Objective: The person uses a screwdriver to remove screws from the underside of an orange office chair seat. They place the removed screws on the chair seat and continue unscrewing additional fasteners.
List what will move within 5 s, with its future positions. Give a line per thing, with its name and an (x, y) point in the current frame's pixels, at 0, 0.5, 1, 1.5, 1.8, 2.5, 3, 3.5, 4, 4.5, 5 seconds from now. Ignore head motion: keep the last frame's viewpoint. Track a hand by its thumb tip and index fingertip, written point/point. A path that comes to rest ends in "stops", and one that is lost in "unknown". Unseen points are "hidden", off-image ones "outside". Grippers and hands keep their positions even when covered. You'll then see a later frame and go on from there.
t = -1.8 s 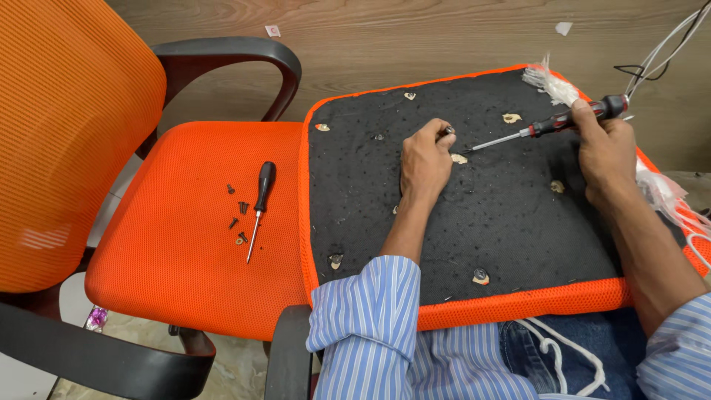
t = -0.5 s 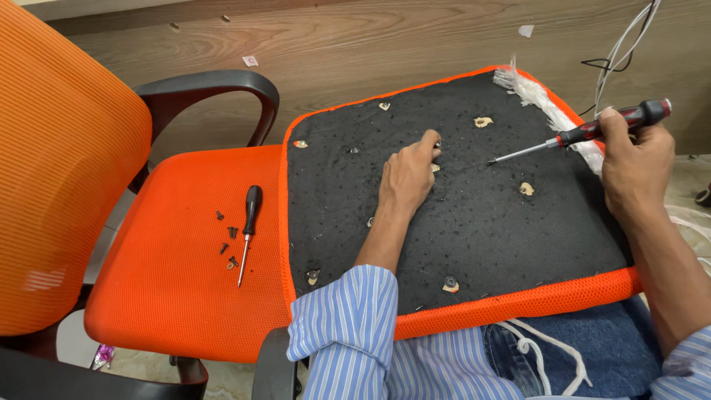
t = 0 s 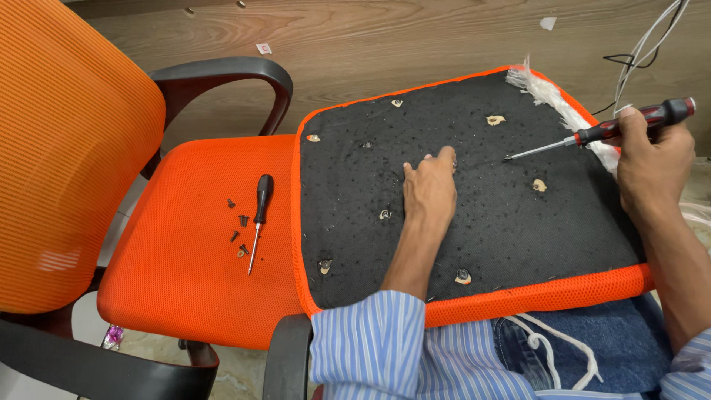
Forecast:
large red and black screwdriver: (600, 132) (606, 139) (613, 134) (618, 138) (628, 140) (624, 154) (628, 157) (652, 150) (660, 160) (654, 154) (637, 110)
orange seat cushion with black underside: (469, 194) (469, 194) (472, 190) (471, 186) (471, 188) (453, 187) (454, 193) (455, 192) (455, 193) (455, 194) (463, 195)
dark metal screw: (445, 148) (442, 148) (438, 147) (446, 146) (443, 152) (473, 161) (540, 184) (541, 187) (541, 185) (542, 182) (551, 179)
left hand: (442, 176)/(449, 161) (441, 150)/(439, 149) (439, 152)/(437, 147) (447, 150)/(440, 146) (446, 155)/(438, 152) (474, 168)/(472, 157) (541, 190)/(540, 180) (545, 192)/(541, 182) (542, 191)/(549, 179) (550, 190)/(550, 177) (555, 185)/(554, 181)
right hand: (630, 118)/(623, 130) (638, 125)/(635, 137) (647, 116)/(641, 128) (662, 120)/(648, 135) (676, 120)/(666, 136) (681, 145)/(657, 162) (679, 144)/(662, 154) (684, 151)/(664, 150) (705, 173)/(660, 166) (691, 158)/(654, 157) (632, 107)/(671, 41)

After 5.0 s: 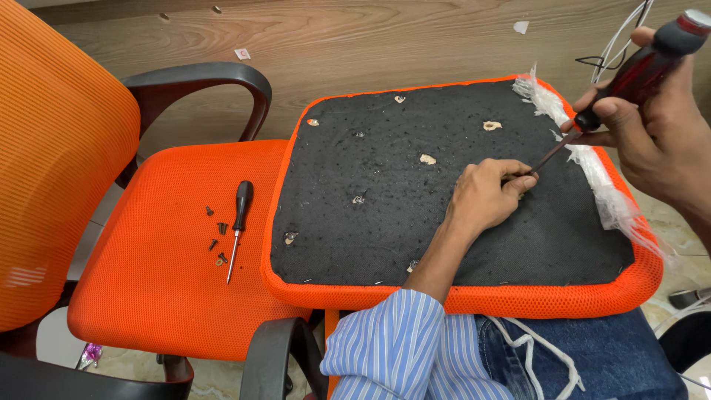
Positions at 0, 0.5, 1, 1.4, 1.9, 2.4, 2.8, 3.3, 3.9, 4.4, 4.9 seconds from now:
large red and black screwdriver: (605, 103) (589, 90) (589, 100) (596, 97) (584, 102) (572, 119) (563, 127) (556, 116) (566, 122) (579, 122) (563, 118)
orange seat cushion with black underside: (444, 192) (446, 191) (448, 192) (447, 192) (447, 195) (435, 210) stops
dark metal screw: (528, 174) (528, 171) (528, 177) (529, 173) (534, 178) (519, 200) stops
left hand: (532, 180)/(531, 176) (539, 175)/(532, 170) (538, 183)/(535, 171) (539, 177)/(535, 170) (539, 183)/(536, 177) (523, 207)/(523, 202) (522, 206)/(522, 202) (523, 201)/(522, 200) (526, 207)/(524, 205) (524, 204)/(519, 199) (530, 209)/(521, 204)
right hand: (601, 101)/(635, 35) (583, 91)/(605, 46) (582, 104)/(613, 64) (597, 94)/(616, 59) (581, 107)/(602, 68) (561, 134)/(567, 89) (539, 150)/(553, 119) (553, 135)/(547, 88) (554, 140)/(621, 44) (552, 141)/(626, 42) (572, 109)/(606, 31)

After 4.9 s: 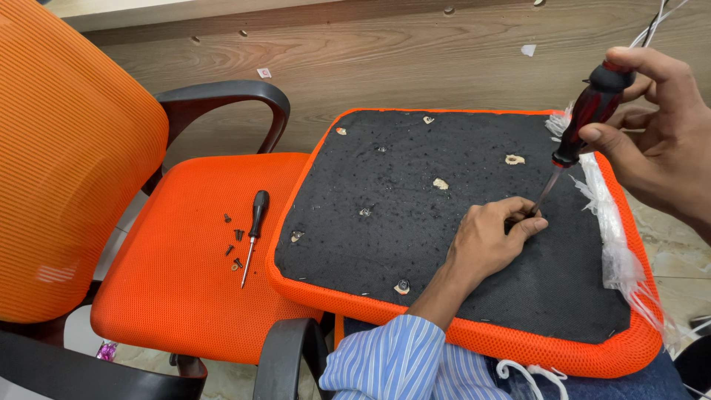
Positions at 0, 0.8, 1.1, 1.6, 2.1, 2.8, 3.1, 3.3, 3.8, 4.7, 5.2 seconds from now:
right hand: (586, 127)/(617, 55) (582, 125)/(600, 56) (565, 131)/(602, 54) (591, 127)/(614, 59) (612, 111)/(611, 49) (639, 93)/(626, 43) (605, 110)/(635, 54) (621, 109)/(637, 56) (600, 115)/(627, 52) (608, 118)/(635, 52) (629, 105)/(632, 54)

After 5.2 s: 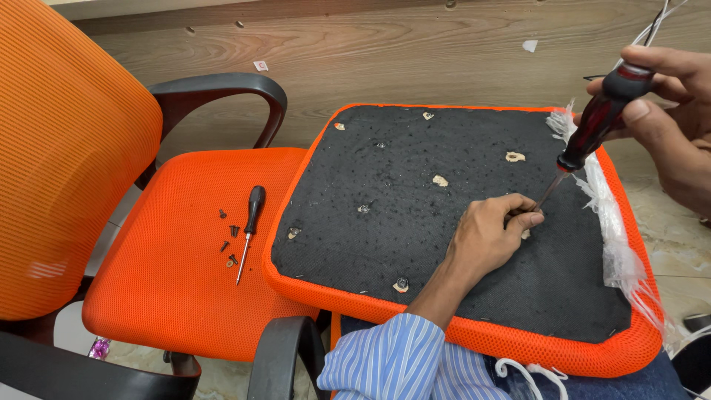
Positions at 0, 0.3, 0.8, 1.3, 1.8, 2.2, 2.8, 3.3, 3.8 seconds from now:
right hand: (633, 106)/(638, 54) (606, 114)/(645, 50) (592, 127)/(633, 55) (604, 121)/(623, 54) (610, 121)/(621, 50) (588, 128)/(638, 48) (574, 148)/(619, 61) (583, 147)/(611, 57) (584, 159)/(624, 56)

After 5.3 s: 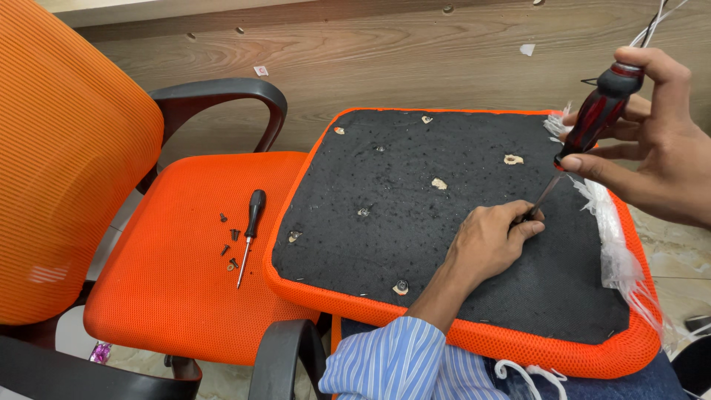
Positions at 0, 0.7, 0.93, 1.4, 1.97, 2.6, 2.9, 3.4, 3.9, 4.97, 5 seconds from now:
left hand: (542, 226)/(538, 223) (531, 219)/(537, 221) (530, 218)/(537, 221) (543, 221)/(535, 219) (554, 224)/(536, 218) (542, 216)/(540, 207) (540, 213)/(546, 211) (551, 225)/(543, 211) (543, 216)/(545, 209) (544, 222)/(539, 206) (544, 222)/(539, 206)
right hand: (577, 159)/(620, 61) (572, 156)/(618, 57) (582, 155)/(606, 66) (576, 157)/(620, 63) (570, 161)/(603, 76) (594, 133)/(606, 70) (576, 144)/(611, 71) (574, 142)/(614, 73) (595, 127)/(608, 69) (636, 100)/(633, 62) (638, 101)/(634, 63)

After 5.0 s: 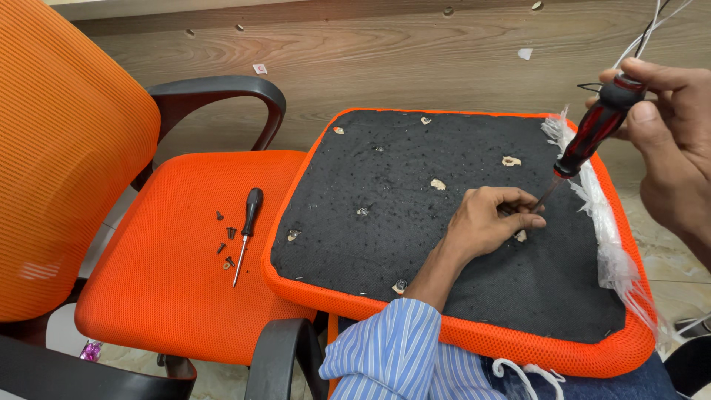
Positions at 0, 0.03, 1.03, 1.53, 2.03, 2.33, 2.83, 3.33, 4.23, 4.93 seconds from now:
right hand: (637, 107)/(635, 69) (639, 107)/(636, 70) (599, 121)/(631, 69) (601, 121)/(621, 63) (569, 146)/(625, 77) (575, 141)/(637, 74) (591, 141)/(625, 73) (572, 152)/(620, 75) (610, 137)/(650, 72) (608, 140)/(651, 81)

